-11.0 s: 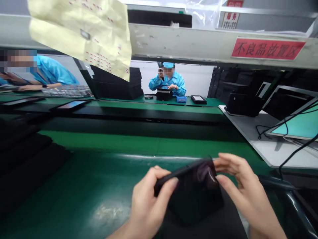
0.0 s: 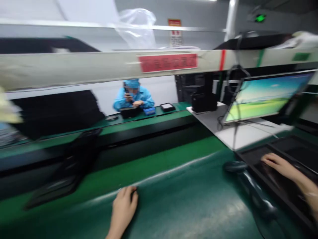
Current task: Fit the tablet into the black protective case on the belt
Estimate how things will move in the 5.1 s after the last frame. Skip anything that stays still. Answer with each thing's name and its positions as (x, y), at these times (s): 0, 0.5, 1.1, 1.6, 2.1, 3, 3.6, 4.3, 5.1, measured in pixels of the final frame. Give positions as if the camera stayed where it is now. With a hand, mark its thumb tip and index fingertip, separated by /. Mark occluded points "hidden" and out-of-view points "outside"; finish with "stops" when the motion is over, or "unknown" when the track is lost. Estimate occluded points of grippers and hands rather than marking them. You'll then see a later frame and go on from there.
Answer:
black tablet: (59, 181) (59, 181) (65, 177) (110, 206) outside (164, 232) outside outside outside
black foam pad: (55, 189) (55, 189) (62, 183) (110, 222) outside outside stops
left hand: (135, 192)/(136, 191) (87, 191)/(65, 197) (66, 187)/(57, 192) (128, 225)/(128, 224) outside outside/(133, 217) (146, 220)/(148, 208) (150, 222)/(151, 207) (151, 221)/(151, 207)

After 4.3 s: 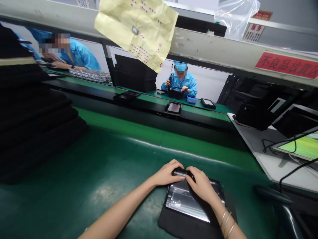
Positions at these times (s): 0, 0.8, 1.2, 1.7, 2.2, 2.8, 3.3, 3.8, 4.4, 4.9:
black tablet: (194, 196) (194, 196) (194, 196) (194, 197) (186, 190) hidden hidden (197, 200) (202, 206) (202, 206)
tiny red arrow sticker: hidden hidden hidden hidden hidden hidden (139, 62) (168, 119) (191, 187) (190, 187)
left hand: (183, 179)/(185, 170) (183, 179)/(184, 170) (184, 179)/(184, 171) (183, 179)/(184, 171) (183, 182)/(185, 172) (182, 180)/(185, 175) (184, 182)/(180, 176) (187, 189)/(183, 179) (185, 198)/(182, 187) (184, 200)/(182, 188)
right hand: (187, 175)/(185, 173) (187, 175)/(185, 173) (188, 175)/(185, 172) (188, 175)/(185, 172) (187, 166)/(185, 160) (137, 67)/(141, 61) (137, 63)/(141, 64) (168, 122)/(173, 125) (190, 185)/(191, 189) (188, 185)/(189, 183)

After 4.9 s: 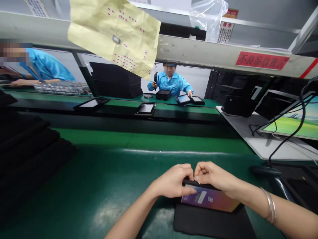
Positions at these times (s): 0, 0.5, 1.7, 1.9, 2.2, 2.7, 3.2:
tiny red arrow sticker: (198, 183) hidden hidden hidden (198, 175) hidden hidden
left hand: (195, 196)/(190, 185) (188, 190)/(189, 187) (180, 193)/(173, 191) (179, 193)/(174, 192) (186, 187)/(186, 182) (190, 182)/(190, 179) (197, 185)/(197, 176)
right hand: (196, 181)/(197, 179) (196, 181)/(199, 182) (200, 183)/(199, 183) (199, 183)/(199, 184) (202, 174)/(200, 174) (226, 181)/(224, 181) (234, 190)/(234, 190)

